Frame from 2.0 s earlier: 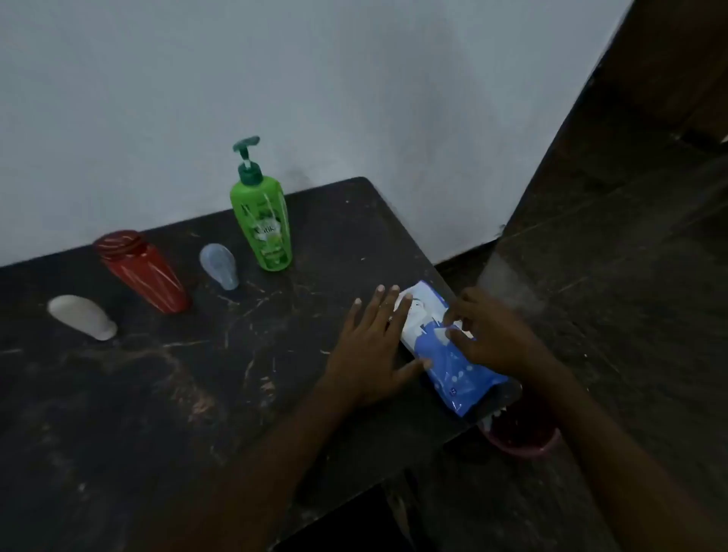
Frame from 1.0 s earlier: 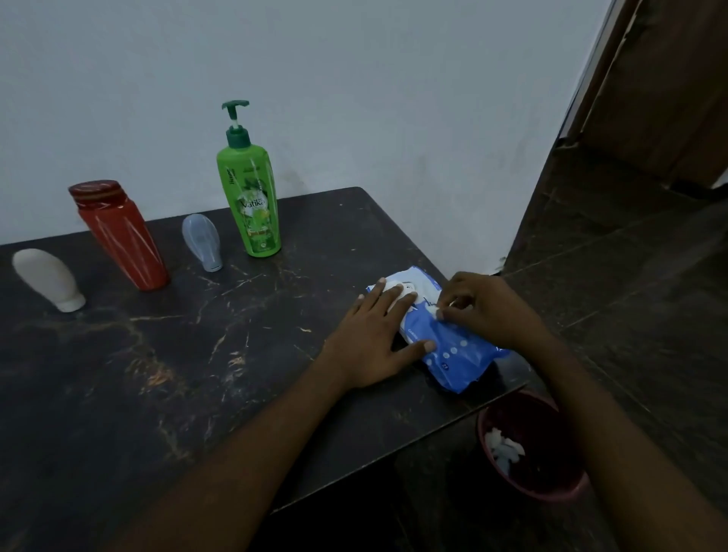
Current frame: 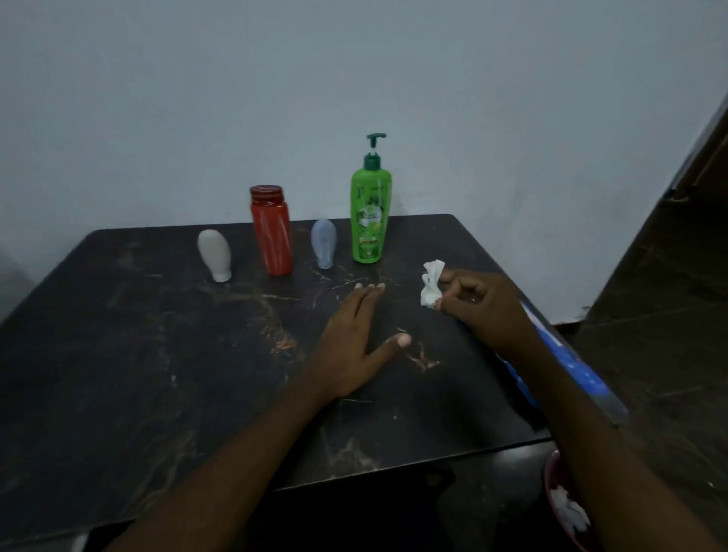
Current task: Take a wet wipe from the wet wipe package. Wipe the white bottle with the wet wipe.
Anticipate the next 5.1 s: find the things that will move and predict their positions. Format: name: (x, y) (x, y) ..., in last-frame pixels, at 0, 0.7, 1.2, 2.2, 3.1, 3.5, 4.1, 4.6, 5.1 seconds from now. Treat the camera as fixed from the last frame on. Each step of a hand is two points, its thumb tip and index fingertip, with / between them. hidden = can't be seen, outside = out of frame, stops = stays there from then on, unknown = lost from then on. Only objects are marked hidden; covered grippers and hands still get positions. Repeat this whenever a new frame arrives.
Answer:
white wet wipe: (432, 285) (278, 295) (261, 294) (318, 324) (350, 371) (341, 380) (340, 379) (343, 378) (345, 374)
small white bottle: (215, 254) (215, 254) (214, 250) (276, 317) (324, 370) stops
left hand: (403, 333)/(381, 282) (229, 295)/(212, 295) (234, 261)/(193, 237) (282, 346)/(261, 291) (333, 394)/(317, 342) (313, 394)/(300, 376) (314, 397)/(303, 372) stops
right hand: (436, 304)/(448, 310) (281, 303)/(278, 281) (267, 291)/(261, 285) (324, 321)/(323, 312) (353, 372)/(351, 360) (345, 376)/(344, 369) (342, 376)/(338, 373) (347, 372)/(342, 369) (351, 374)/(341, 370)

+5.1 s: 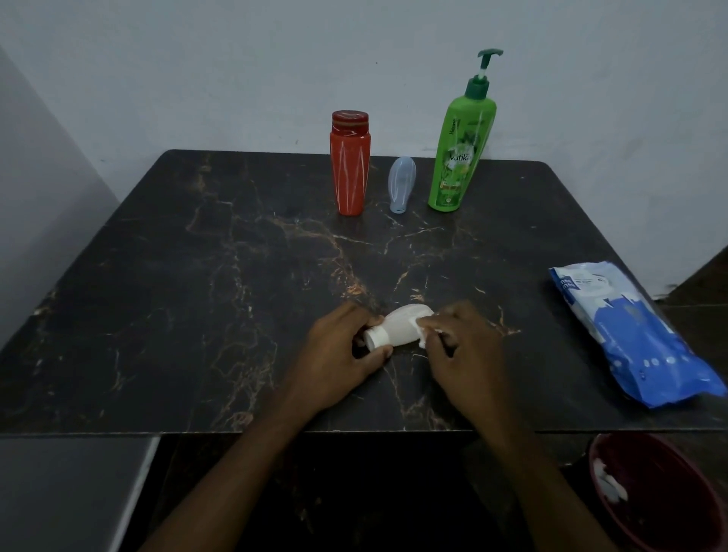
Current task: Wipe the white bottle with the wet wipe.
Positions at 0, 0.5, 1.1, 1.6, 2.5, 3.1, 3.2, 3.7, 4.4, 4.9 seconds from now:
white wet wipe: (423, 331) (436, 331) (437, 324) (427, 327) (397, 329) (396, 320) (423, 311) (431, 314) (430, 327) (434, 327)
small white bottle: (399, 326) (403, 328) (403, 326) (400, 327) (388, 336) (393, 335) (404, 328) stops
right hand: (429, 332)/(420, 326) (439, 326)/(437, 315) (439, 317)/(440, 320) (433, 322)/(429, 315) (404, 323)/(392, 315) (410, 325)/(396, 316) (432, 303)/(422, 298) (444, 307)/(435, 301) (445, 328)/(435, 319) (445, 323)/(435, 318)

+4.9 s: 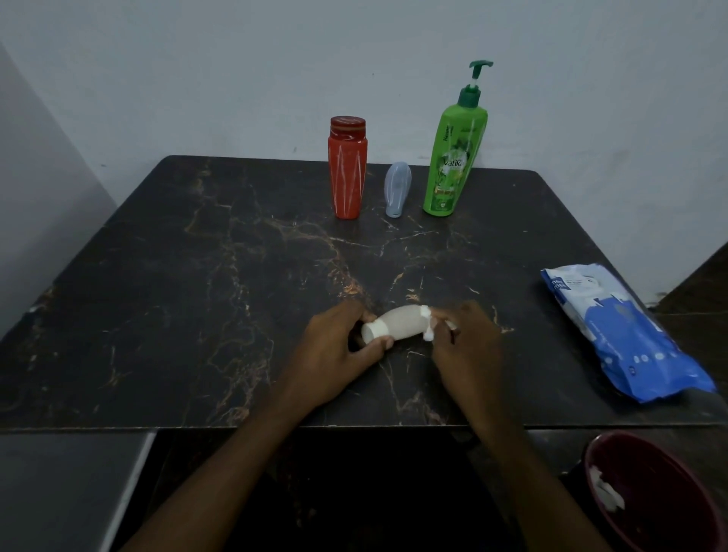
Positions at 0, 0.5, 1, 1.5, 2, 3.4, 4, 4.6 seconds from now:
white wet wipe: (429, 324) (417, 327) (419, 312) (410, 326) (436, 328) (404, 335) (406, 330) (432, 321)
left hand: (389, 339)/(374, 326) (390, 343)/(375, 327) (373, 340)/(377, 319) (380, 343)/(381, 311) (382, 345)/(381, 315) (379, 345)/(376, 327) (369, 341)/(379, 322) (382, 340)/(380, 308)
right hand: (440, 320)/(430, 315) (428, 324)/(415, 312) (434, 321)/(423, 310) (406, 331)/(406, 308) (436, 319)/(436, 313) (396, 335)/(395, 330) (401, 338)/(399, 320) (440, 318)/(441, 309)

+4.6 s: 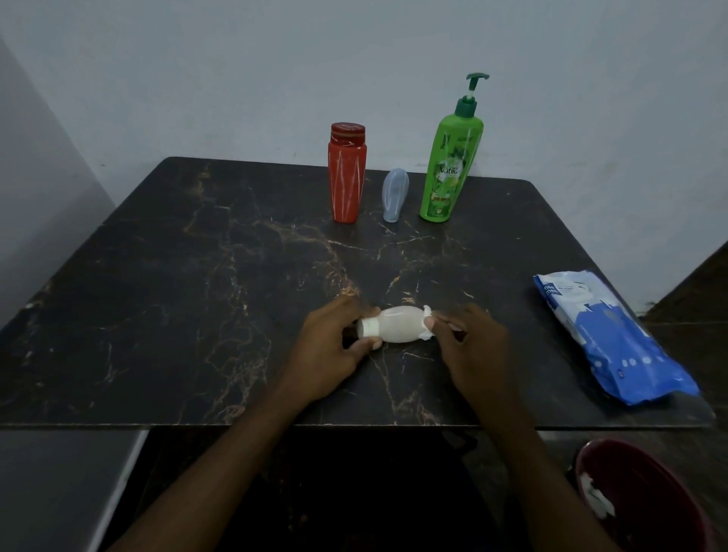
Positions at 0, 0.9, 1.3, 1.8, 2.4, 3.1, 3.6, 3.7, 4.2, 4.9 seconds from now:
white wet wipe: (428, 323) (388, 321) (384, 313) (392, 333) (433, 313) (405, 308) (415, 299) (389, 314) (409, 295) (397, 314)
small white bottle: (396, 324) (377, 327) (380, 334) (384, 336) (400, 319) (388, 292) (389, 295) (388, 292) (403, 327) (389, 326)
left hand: (378, 341)/(377, 310) (376, 342)/(367, 322) (382, 336)/(379, 327) (379, 339)/(379, 329) (379, 339)/(374, 319) (376, 330)/(357, 314) (375, 332)/(357, 315) (372, 328)/(355, 314) (375, 342)/(377, 322) (376, 340)/(374, 319)
right hand: (435, 320)/(436, 312) (396, 331)/(379, 305) (396, 339)/(375, 313) (396, 335)/(379, 322) (439, 303)/(429, 301) (412, 294)/(406, 296) (415, 296)/(415, 293) (391, 308)/(388, 309) (410, 293)/(406, 292) (396, 314)/(398, 307)

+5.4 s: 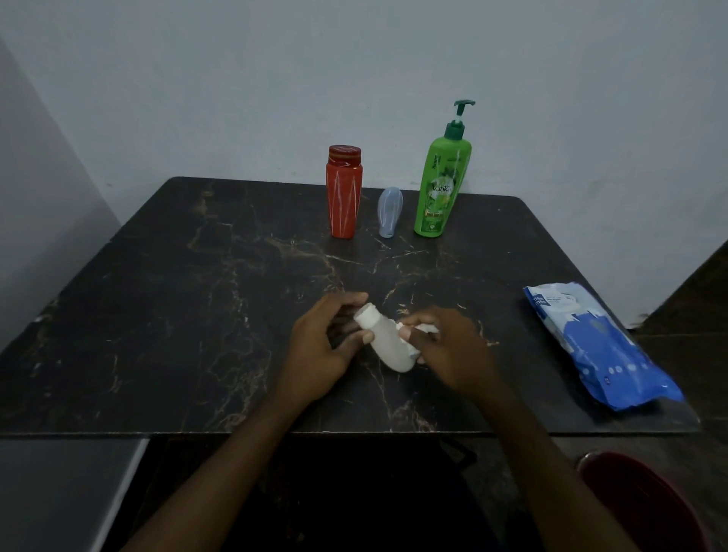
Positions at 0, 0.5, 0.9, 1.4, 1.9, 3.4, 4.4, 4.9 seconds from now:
white wet wipe: (414, 333) (386, 362) (394, 332) (393, 329) (407, 341) (400, 339) (414, 329) (413, 321)
small white bottle: (388, 340) (366, 331) (371, 336) (370, 338) (387, 347) (381, 319) (375, 323) (376, 326)
left hand: (368, 334)/(365, 297) (375, 334)/(371, 315) (381, 344)/(377, 317) (384, 346)/(376, 328) (386, 357)/(382, 345) (366, 346)/(369, 330) (369, 334)/(372, 320) (373, 335)/(373, 320)
right hand: (404, 328)/(401, 324) (377, 345)/(374, 352) (403, 336)/(390, 324) (402, 348)/(393, 340) (409, 330)/(397, 336) (402, 342)/(397, 329) (411, 326)/(404, 322) (409, 321)/(405, 315)

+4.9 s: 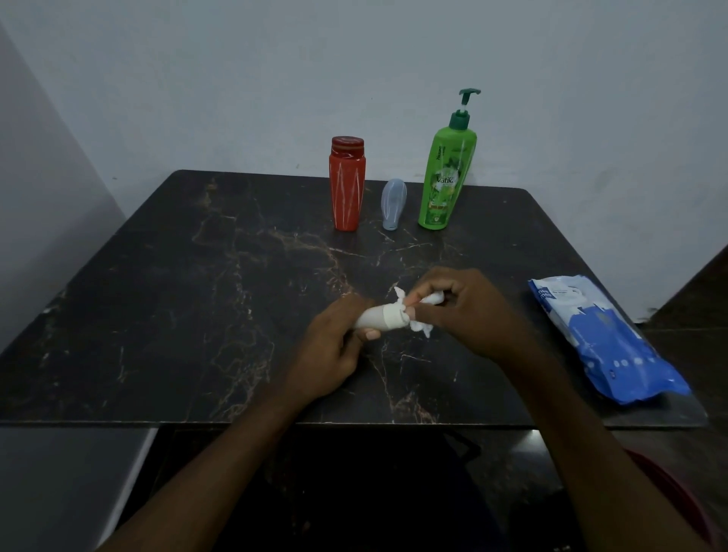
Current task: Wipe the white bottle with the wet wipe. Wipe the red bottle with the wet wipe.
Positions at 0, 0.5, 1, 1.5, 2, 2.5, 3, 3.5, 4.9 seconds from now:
white wet wipe: (415, 313) (417, 302) (409, 309) (413, 305) (417, 311) (416, 301) (376, 258) (365, 237) (363, 240)
small white bottle: (379, 319) (379, 319) (369, 310) (380, 318) (375, 317) (364, 309) (299, 233) (290, 189) (299, 202)
left hand: (375, 327)/(376, 313) (377, 325)/(378, 313) (372, 318)/(371, 306) (379, 325)/(379, 312) (375, 326)/(376, 310) (377, 325)/(356, 301) (293, 231)/(288, 208) (286, 183)/(287, 166) (328, 163)/(317, 121)
right hand: (411, 313)/(408, 307) (409, 300)/(405, 284) (409, 315)/(400, 290) (412, 308)/(408, 303) (409, 314)/(408, 309) (418, 300)/(414, 299) (372, 264)/(375, 254) (361, 239)/(361, 232) (361, 241)/(360, 234)

